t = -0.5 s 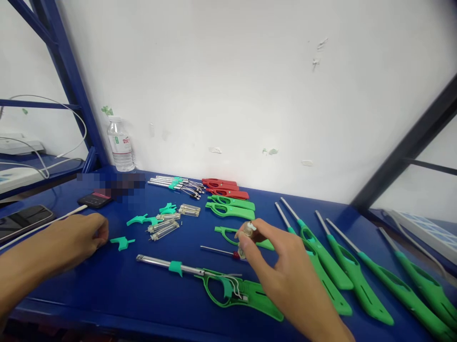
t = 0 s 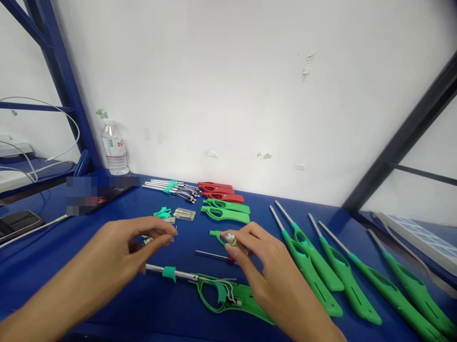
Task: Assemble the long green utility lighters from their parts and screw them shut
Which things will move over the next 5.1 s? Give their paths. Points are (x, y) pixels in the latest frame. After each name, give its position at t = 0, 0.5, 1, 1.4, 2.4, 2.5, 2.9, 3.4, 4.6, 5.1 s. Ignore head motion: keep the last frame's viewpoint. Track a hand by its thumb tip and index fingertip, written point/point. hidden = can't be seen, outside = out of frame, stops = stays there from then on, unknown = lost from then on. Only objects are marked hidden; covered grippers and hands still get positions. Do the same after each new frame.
clear plastic gas tank: (234, 241) (215, 259) (212, 263) (212, 261) (243, 247) (242, 248) (239, 249) (234, 259) (216, 267) (243, 259)
small white valve lever: (175, 231) (201, 254) (202, 258) (207, 261) hidden hidden hidden (209, 252) (206, 267) (232, 256)
left hand: (175, 233)/(174, 237) (202, 248)/(204, 242) (201, 251)/(205, 251) (206, 258)/(202, 275) (218, 314)/(232, 319) (217, 319)/(231, 321) (218, 315)/(228, 327) (207, 250)/(213, 259) (207, 253)/(183, 287) (210, 265)/(222, 268)
right hand: (230, 244)/(220, 255) (218, 263)/(197, 259) (216, 265)/(195, 265) (217, 263)/(196, 258) (240, 250)/(227, 243) (239, 251)/(226, 245) (236, 252)/(225, 247) (230, 261)/(213, 254) (227, 274)/(203, 253) (243, 265)/(232, 270)

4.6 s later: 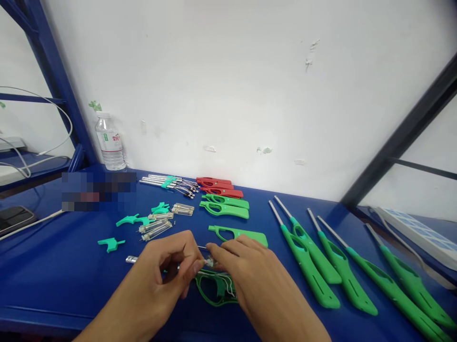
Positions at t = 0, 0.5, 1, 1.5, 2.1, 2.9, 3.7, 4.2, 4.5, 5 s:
clear plastic gas tank: (214, 262) (242, 254) (242, 267) (240, 263) (237, 261) (229, 253) (224, 251) (225, 248) (229, 248) (233, 247)
small white valve lever: (204, 262) (230, 251) (232, 273) (229, 269) (227, 267) (218, 257) (212, 257) (212, 253) (216, 252) (221, 251)
left hand: (205, 248)/(181, 282) (209, 260)/(221, 263) (210, 273)/(226, 274) (206, 267)/(221, 275) (203, 267)/(213, 281) (205, 270)/(214, 283) (202, 273)/(214, 289) (202, 273)/(215, 288) (192, 270)/(211, 279) (183, 264)/(191, 279)
right hand: (226, 269)/(201, 248) (241, 260)/(230, 265) (241, 266)/(237, 282) (239, 258)/(231, 277) (238, 258)/(229, 271) (228, 249)/(221, 260) (225, 248)/(215, 258) (224, 246)/(216, 255) (226, 247)/(219, 255) (231, 244)/(224, 253)

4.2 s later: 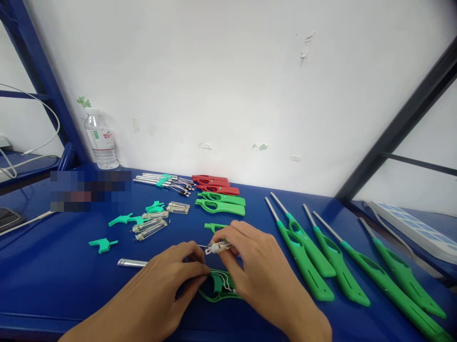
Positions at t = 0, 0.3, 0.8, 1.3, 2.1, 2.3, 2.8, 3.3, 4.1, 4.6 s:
clear plastic gas tank: (221, 246) (225, 245) (229, 245) (230, 245) (229, 247) (228, 247) (230, 248) (231, 250) (229, 251) (243, 250)
small white valve lever: (208, 251) (212, 250) (217, 249) (218, 249) (216, 250) (217, 251) (218, 251) (219, 254) (215, 257) (227, 252)
left hand: (198, 271)/(212, 286) (188, 269)/(207, 277) (179, 263)/(187, 278) (179, 265)/(190, 275) unknown
right hand: (220, 244)/(212, 253) (223, 245)/(215, 253) (227, 241)/(220, 251) (228, 243)/(221, 253) (225, 245)/(222, 257) (225, 245)/(223, 258) (225, 245)/(224, 260) (223, 251)/(225, 262) (222, 248)/(218, 259) (228, 257)/(229, 244)

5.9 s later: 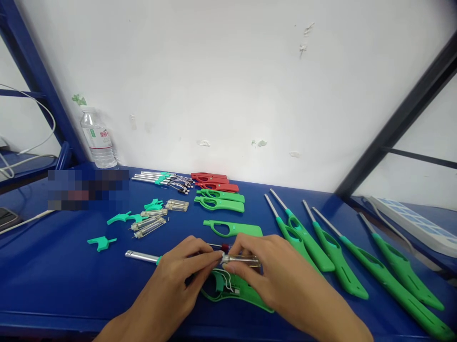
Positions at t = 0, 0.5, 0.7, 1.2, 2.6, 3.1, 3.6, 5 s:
clear plastic gas tank: (239, 259) (239, 260) (241, 259) (240, 260) (238, 261) (242, 259) (248, 275) (250, 283)
small white valve lever: (222, 260) (223, 263) (226, 264) (224, 262) (223, 263) (226, 263) (234, 275) hidden
left hand: (214, 255)/(235, 261) (216, 256)/(233, 266) (218, 255)/(234, 264) (213, 255)/(222, 266) (213, 254)/(222, 269) (213, 255)/(225, 259) (224, 283)/(233, 278) (224, 281)/(234, 284)
right hand: (226, 261)/(231, 267) (228, 264)/(233, 270) (231, 266)/(235, 270) (234, 269)/(235, 268) (230, 269)/(234, 269) (233, 265)/(236, 267) (245, 277)/(242, 280) (253, 287)/(243, 294)

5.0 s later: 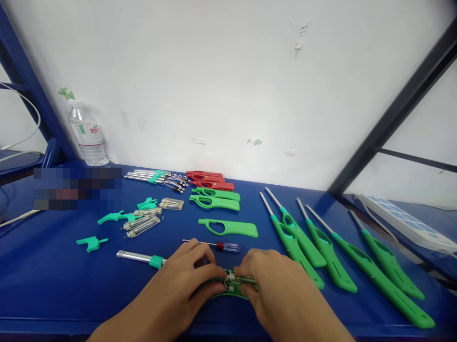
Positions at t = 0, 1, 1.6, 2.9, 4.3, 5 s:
green lighter shell half: (229, 228) (229, 228) (229, 228) (250, 224) (226, 279) (225, 280)
left hand: (218, 279)/(228, 281) (225, 278)/(231, 283) (222, 277)/(226, 287) (192, 243)/(212, 227) (178, 259)/(199, 264) (181, 259)/(194, 275)
right hand: (247, 283)/(238, 290) (252, 285)/(238, 287) (248, 280)/(235, 277) (258, 230)/(262, 232) (247, 298)/(235, 271) (244, 295)/(236, 276)

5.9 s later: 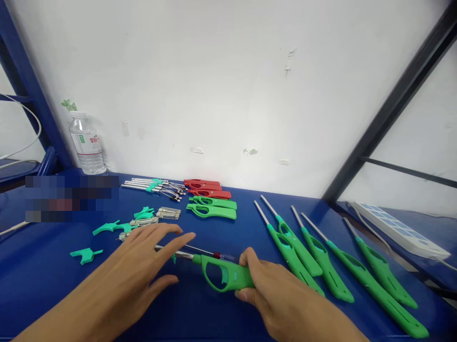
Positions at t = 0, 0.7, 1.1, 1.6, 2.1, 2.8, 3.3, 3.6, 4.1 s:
green utility lighter body with metal barrel: (218, 272) (216, 274) (214, 273) (217, 282) (212, 253) (209, 282) (200, 283) stops
green lighter shell half: (233, 276) (239, 280) (239, 279) (243, 284) (235, 254) hidden hidden hidden hidden
left hand: (173, 258)/(192, 238) (183, 254)/(198, 252) (167, 256)/(199, 249) (175, 265)/(209, 258) (177, 262)/(199, 246) (187, 291)/(194, 267) (168, 249)/(175, 245) (140, 232)/(162, 230) (143, 232)/(160, 232)
right hand: (248, 290)/(233, 263) (241, 293)/(226, 263) (233, 280)/(223, 256) (239, 282)/(230, 262) (248, 258)/(242, 247) (245, 273)/(262, 300) (248, 253)/(257, 275) (226, 253)/(222, 254) (229, 257)/(225, 259)

